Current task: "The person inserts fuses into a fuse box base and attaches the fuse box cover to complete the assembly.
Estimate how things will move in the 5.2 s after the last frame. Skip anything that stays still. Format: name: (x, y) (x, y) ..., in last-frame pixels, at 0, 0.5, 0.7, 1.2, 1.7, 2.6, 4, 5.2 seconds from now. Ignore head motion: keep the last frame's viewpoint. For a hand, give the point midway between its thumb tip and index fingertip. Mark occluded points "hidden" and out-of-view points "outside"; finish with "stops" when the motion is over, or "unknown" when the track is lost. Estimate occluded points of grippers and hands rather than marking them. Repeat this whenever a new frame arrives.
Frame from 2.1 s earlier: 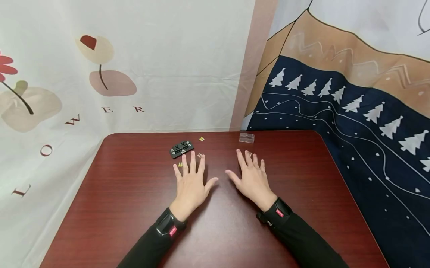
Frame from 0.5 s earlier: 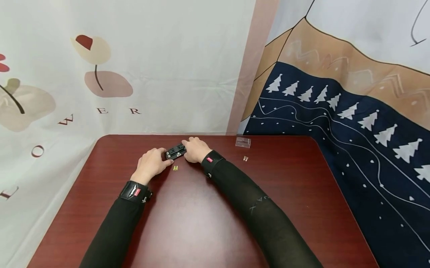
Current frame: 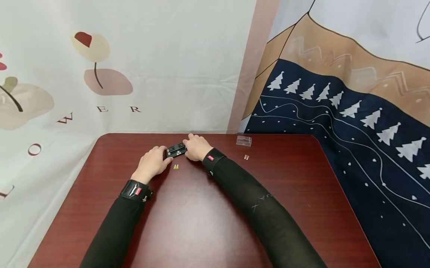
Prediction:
black fuse box base: (177, 150) (185, 149) (194, 152) (213, 164) (217, 178) (217, 179) (217, 180) hidden
left hand: (169, 154) (176, 154) (185, 156) (203, 168) (208, 181) stops
right hand: (185, 147) (194, 148) (205, 151) (224, 165) (228, 180) (228, 182) (244, 158) (248, 156)

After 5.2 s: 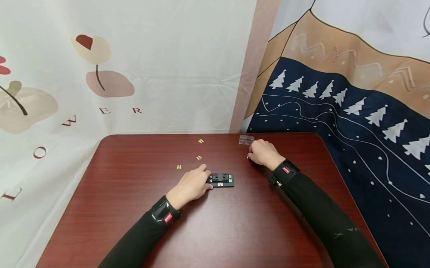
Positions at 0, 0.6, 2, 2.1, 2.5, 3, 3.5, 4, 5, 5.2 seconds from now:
tan blade fuse: (248, 156) (248, 157) (247, 151) (246, 151) (240, 150) (233, 158) (226, 170) (225, 174) stops
right hand: (251, 155) (251, 155) (250, 152) (249, 151) (243, 151) (235, 160) (228, 172) (226, 175) stops

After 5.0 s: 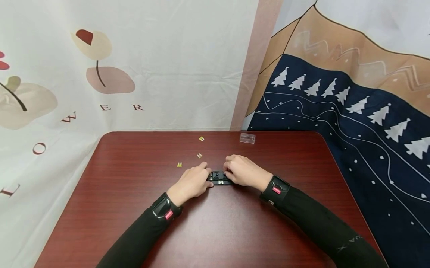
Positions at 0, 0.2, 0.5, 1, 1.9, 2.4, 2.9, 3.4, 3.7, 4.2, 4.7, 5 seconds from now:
left hand: (213, 180) (213, 180) (213, 181) (213, 180) (213, 180) (213, 180) (213, 180) (213, 180) (213, 180) (211, 180) (188, 169) (179, 167)

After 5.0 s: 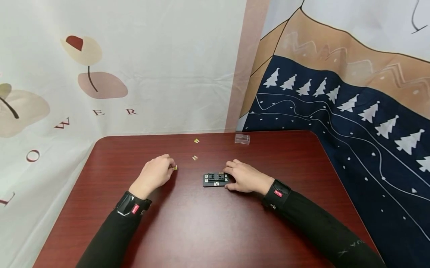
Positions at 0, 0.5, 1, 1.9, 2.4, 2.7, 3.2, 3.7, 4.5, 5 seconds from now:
yellow blade fuse: (175, 167) (175, 167) (176, 168) (177, 167) (187, 164) (197, 163) (206, 168) (210, 172) stops
left hand: (174, 170) (173, 170) (174, 170) (175, 168) (187, 166) (195, 164) (205, 170) (210, 173) stops

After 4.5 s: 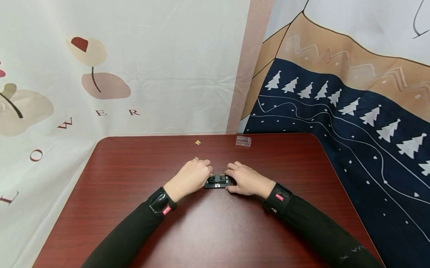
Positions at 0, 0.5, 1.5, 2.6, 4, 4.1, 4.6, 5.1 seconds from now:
left hand: (211, 177) (211, 176) (212, 176) (214, 175) (207, 168) (206, 167) (200, 163) (194, 160)

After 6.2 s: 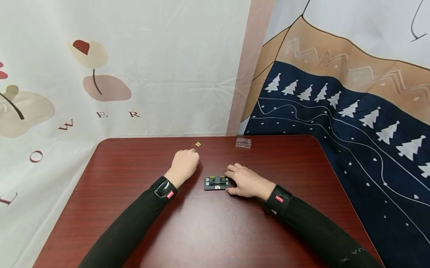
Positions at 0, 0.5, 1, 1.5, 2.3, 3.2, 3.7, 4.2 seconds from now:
tan blade fuse: hidden hidden hidden hidden hidden (208, 167) (211, 176) hidden
left hand: (195, 162) (195, 162) (195, 162) (194, 164) (196, 159) (203, 166) (207, 175) (209, 180)

